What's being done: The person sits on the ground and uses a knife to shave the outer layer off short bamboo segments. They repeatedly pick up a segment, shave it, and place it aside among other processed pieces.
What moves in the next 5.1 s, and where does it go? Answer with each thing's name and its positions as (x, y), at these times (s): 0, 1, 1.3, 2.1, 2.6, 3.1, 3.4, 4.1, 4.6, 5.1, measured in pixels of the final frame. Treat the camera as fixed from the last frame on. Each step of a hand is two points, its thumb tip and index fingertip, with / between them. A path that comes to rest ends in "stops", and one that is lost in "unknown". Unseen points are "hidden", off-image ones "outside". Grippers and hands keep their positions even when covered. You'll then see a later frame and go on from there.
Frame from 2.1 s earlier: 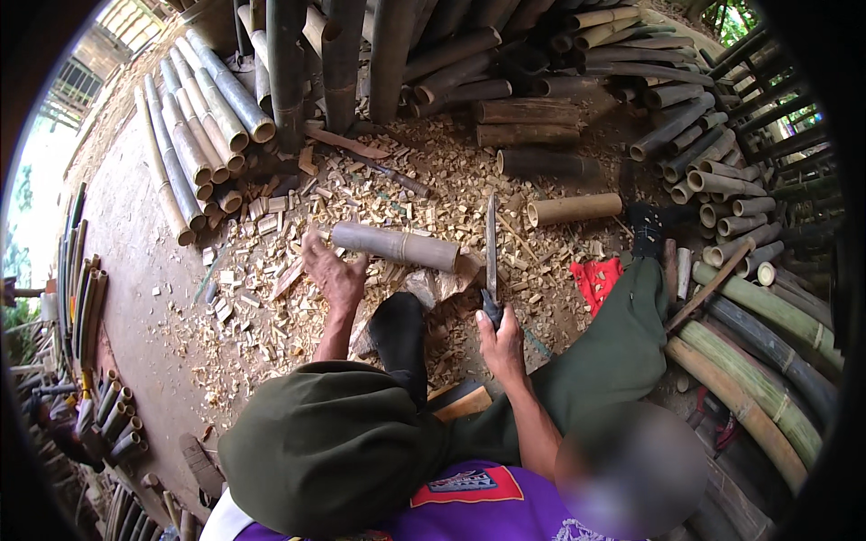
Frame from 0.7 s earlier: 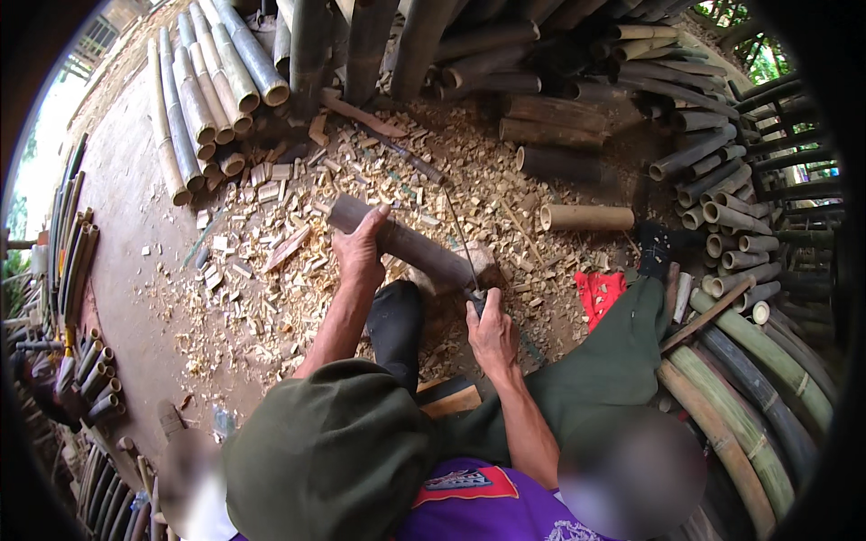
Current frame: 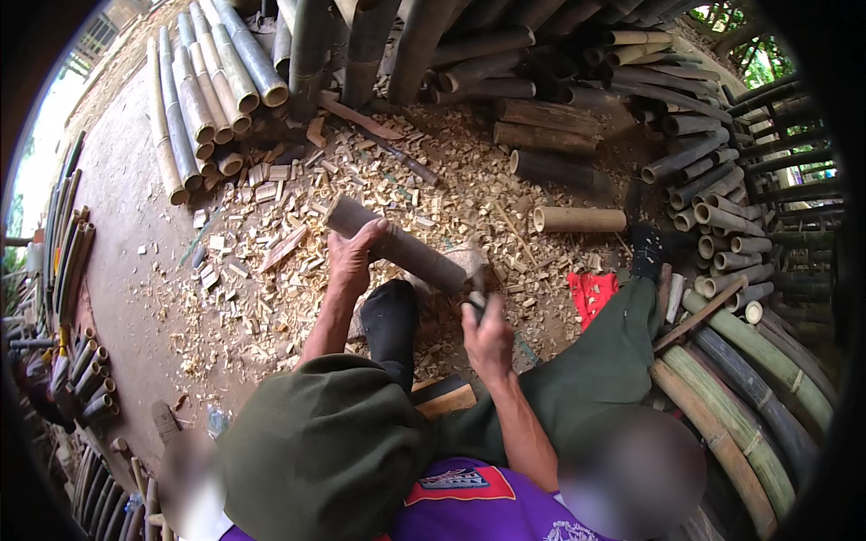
knife with black handle: (474, 281) (469, 255) (460, 265) (458, 266) (462, 248) (485, 236) (454, 261) (480, 243) (492, 252) (468, 282)
short gray-brown bamboo segment: (398, 246) (384, 252) (390, 253) (385, 253) (380, 257) (380, 254) (385, 254) (387, 259) stops
left hand: (379, 221)/(369, 217) (362, 237)/(354, 229) (369, 242)/(357, 226) (365, 238)/(359, 232) (360, 238)/(346, 233) (359, 241)/(340, 225) (357, 245)/(346, 229) (371, 256)/(351, 232) (367, 247)/(355, 236) (371, 256)/(362, 249)

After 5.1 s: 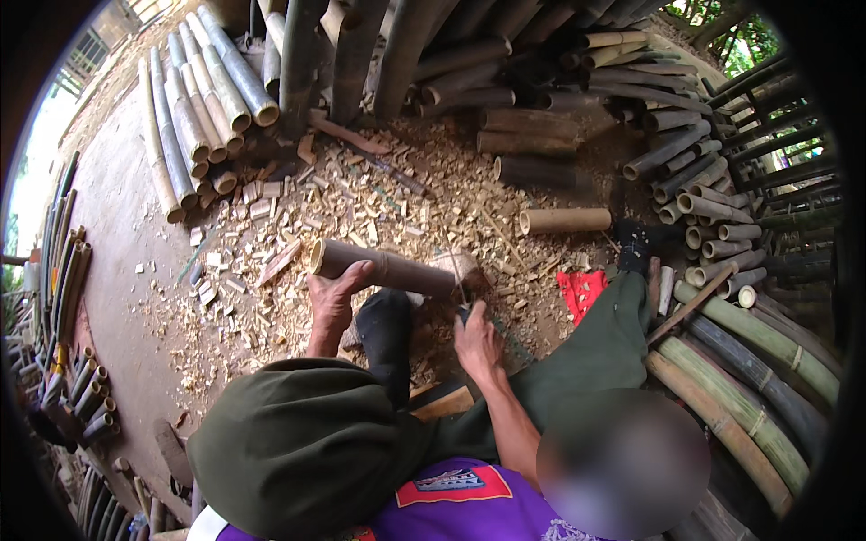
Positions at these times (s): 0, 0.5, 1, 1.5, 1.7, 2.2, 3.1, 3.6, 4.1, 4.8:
knife with black handle: (459, 287) (449, 270) (449, 275) (448, 284) (452, 283) (455, 289) stops
short gray-brown bamboo segment: (384, 270) (382, 267) (380, 268) (372, 282) (378, 285) (503, 289) (594, 126) (591, 112) stops
short dark bamboo segment: (541, 173) (541, 173) (541, 173) (541, 173) (541, 173) (541, 173) (541, 173) (541, 173) (538, 186) (380, 254)
left hand: (364, 267)/(355, 261) (359, 262)/(342, 242) (359, 270)/(340, 244) (332, 294)/(330, 261) (340, 277)/(343, 262) (418, 290)/(408, 284) (419, 320)/(411, 311) (413, 319)/(409, 308) (423, 308)/(418, 297) (380, 243)/(369, 238)
right hand: (462, 314)/(478, 313) (453, 307)/(471, 303) (445, 311)/(460, 311) (440, 321)/(446, 322) (464, 310)/(481, 300) (479, 307)/(477, 301) (589, 121)/(598, 138) (557, 161)/(560, 147) (553, 207)/(555, 197) (442, 340)/(462, 317)

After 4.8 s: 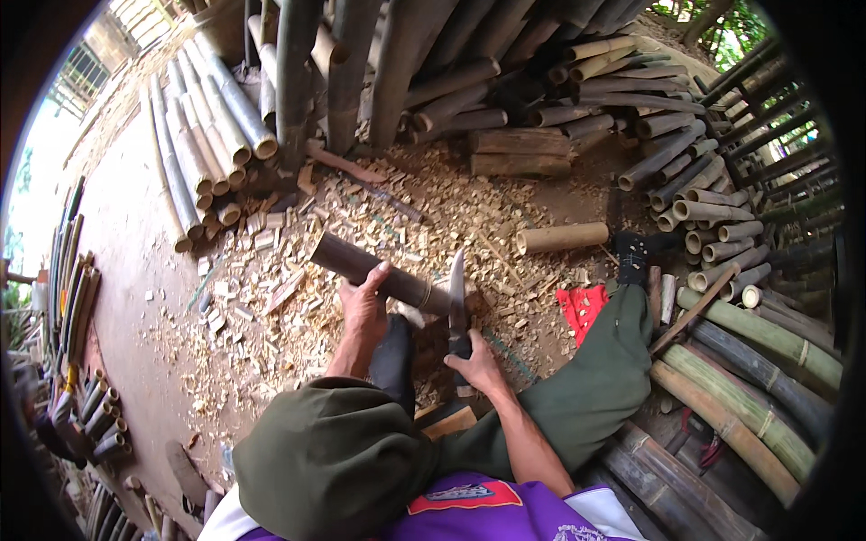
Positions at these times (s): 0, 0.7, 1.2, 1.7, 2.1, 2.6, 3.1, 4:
knife with black handle: (457, 308) (449, 288) (454, 281) (457, 272) (463, 272) (467, 307) (464, 296) (456, 283)
left hand: (383, 264)/(372, 259) (368, 261)/(354, 267) (359, 268)/(349, 267) (373, 281)/(361, 272) (368, 275)/(354, 270) (380, 283)/(361, 264) (364, 282)/(354, 267) (372, 274)/(357, 265)
right hand: (447, 356)/(467, 333) (457, 335)/(471, 327) (459, 326)/(474, 323) (455, 326)/(474, 315) (459, 325)/(478, 318) (462, 328)/(475, 325) (464, 325)/(480, 323) (457, 327)/(475, 321)

